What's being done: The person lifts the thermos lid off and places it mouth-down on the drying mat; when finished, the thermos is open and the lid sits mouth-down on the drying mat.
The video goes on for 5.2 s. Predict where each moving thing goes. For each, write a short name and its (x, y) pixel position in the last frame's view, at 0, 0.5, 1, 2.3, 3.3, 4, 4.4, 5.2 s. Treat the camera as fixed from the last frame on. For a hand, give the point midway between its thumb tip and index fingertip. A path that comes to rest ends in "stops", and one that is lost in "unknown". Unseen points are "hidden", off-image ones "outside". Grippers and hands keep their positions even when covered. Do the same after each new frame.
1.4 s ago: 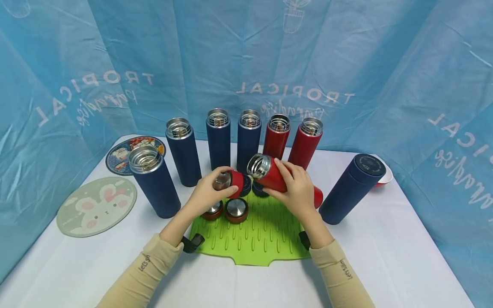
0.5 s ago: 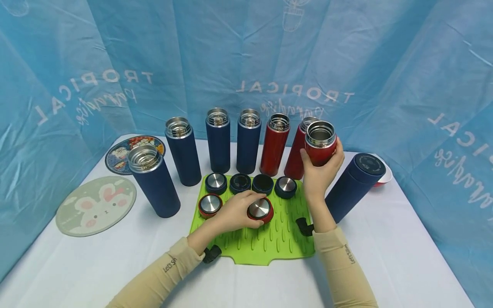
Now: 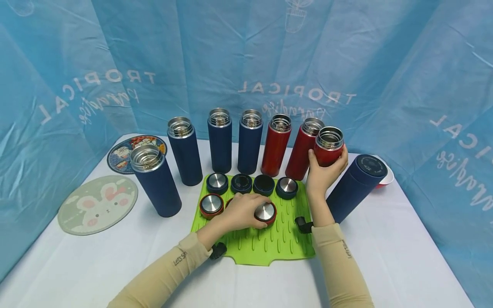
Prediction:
navy lid with black top: (369, 169) (369, 169) (369, 169) (369, 169) (369, 169) (369, 169) (369, 169) (357, 165)
left hand: (264, 212) (264, 212) (265, 210) (247, 200) (196, 199) (194, 211) (190, 216) (190, 216)
right hand: (321, 146) (326, 147) (328, 150) (319, 147) (353, 143) (355, 174) (338, 187) (336, 184)

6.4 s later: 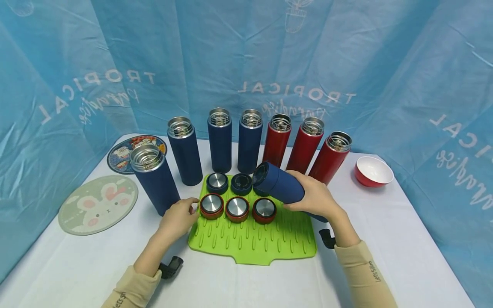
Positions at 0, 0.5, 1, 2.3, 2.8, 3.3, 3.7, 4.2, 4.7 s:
navy blue thermos: (295, 193) (284, 194) stops
navy lid with black top: (265, 177) (243, 187) (242, 193) stops
left hand: (195, 206) (234, 189) (239, 194) (236, 189) (239, 194) (239, 187) stops
right hand: (278, 188) (262, 194) stops

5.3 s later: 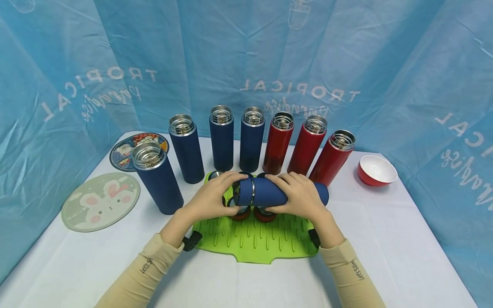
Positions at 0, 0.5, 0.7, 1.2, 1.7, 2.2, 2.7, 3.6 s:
navy blue thermos: (288, 193) (290, 191) (292, 187) (330, 180) (351, 185) stops
navy lid with black top: (243, 192) (240, 187) (239, 184) (246, 191) (247, 194) (253, 195) (284, 204) (294, 212)
left hand: (239, 192) (235, 183) (235, 182) (247, 189) (246, 191) (254, 193) (280, 203) (289, 210)
right hand: (261, 193) (265, 190) (275, 184) (324, 173) (350, 173) (349, 173) (365, 165) (369, 151)

